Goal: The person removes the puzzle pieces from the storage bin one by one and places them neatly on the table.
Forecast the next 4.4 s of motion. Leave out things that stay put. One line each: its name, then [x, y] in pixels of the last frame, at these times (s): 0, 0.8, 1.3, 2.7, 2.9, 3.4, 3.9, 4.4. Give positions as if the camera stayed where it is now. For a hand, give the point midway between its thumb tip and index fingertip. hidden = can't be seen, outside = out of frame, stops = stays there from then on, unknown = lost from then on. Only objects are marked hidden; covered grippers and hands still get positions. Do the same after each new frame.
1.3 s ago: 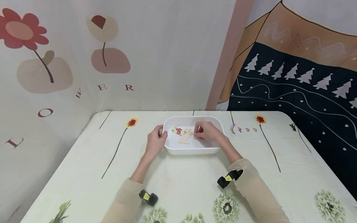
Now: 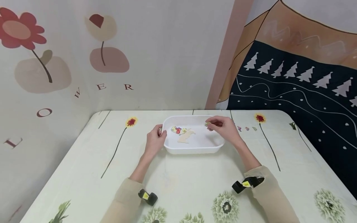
small green puzzle piece: [208, 123] [224, 120] [241, 118] [262, 129] stops
right hand: [202, 124] [221, 119] [238, 117] [262, 130] [263, 130] [257, 123] [244, 118] [224, 118]

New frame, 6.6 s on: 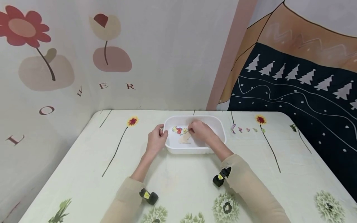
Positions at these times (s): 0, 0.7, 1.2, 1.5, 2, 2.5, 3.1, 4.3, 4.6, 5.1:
tiny pale pink puzzle piece: hidden [191, 129] [189, 129] [191, 128] [199, 122] [215, 120] [233, 117] [268, 130] stops
right hand: [185, 132] [186, 130] [185, 129] [187, 129] [197, 123] [212, 121] [230, 117] [265, 128] [268, 130] [271, 129]

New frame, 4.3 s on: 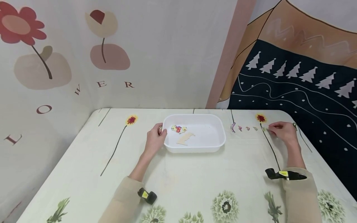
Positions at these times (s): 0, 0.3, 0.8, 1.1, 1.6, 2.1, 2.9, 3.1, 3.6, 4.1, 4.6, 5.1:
right hand: [265, 127] [268, 128] [271, 128] [272, 126] [261, 117] [244, 113] [207, 125] [200, 129] [188, 134] [182, 139] [185, 143] [183, 138]

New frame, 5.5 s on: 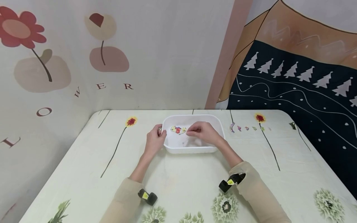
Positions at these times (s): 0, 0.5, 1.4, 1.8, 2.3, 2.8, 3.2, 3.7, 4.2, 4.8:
large yellow and blue puzzle piece with wooden back: [189, 135] [189, 132] [215, 118] [229, 119] [237, 133] [237, 143] [236, 145] stops
right hand: [183, 133] [187, 126] [213, 114] [227, 115] [236, 128] [234, 138] [233, 140] [233, 141] [234, 136] [226, 128]

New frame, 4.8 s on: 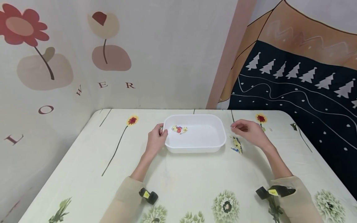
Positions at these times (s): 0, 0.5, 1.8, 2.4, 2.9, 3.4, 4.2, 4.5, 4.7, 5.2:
small yellow puzzle piece with dark spot: [185, 130] [185, 130] [185, 130] [185, 130] [184, 131] [184, 132] [185, 124] [189, 120] [192, 122] [203, 124]
right hand: [227, 128] [214, 128] [187, 127] [180, 128] [181, 133] [181, 135] [178, 127] [183, 122] [187, 124] [199, 125]

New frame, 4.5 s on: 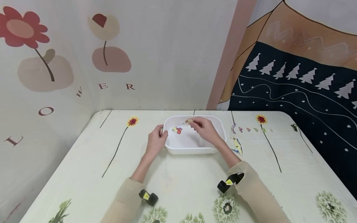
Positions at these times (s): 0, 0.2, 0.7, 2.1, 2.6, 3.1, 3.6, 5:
small yellow puzzle piece with dark spot: [189, 121] [192, 123] [203, 125] [241, 130] [245, 138] [245, 141] stops
right hand: [183, 123] [187, 125] [199, 126] [238, 129] [242, 137] [242, 140] [243, 137] [214, 128]

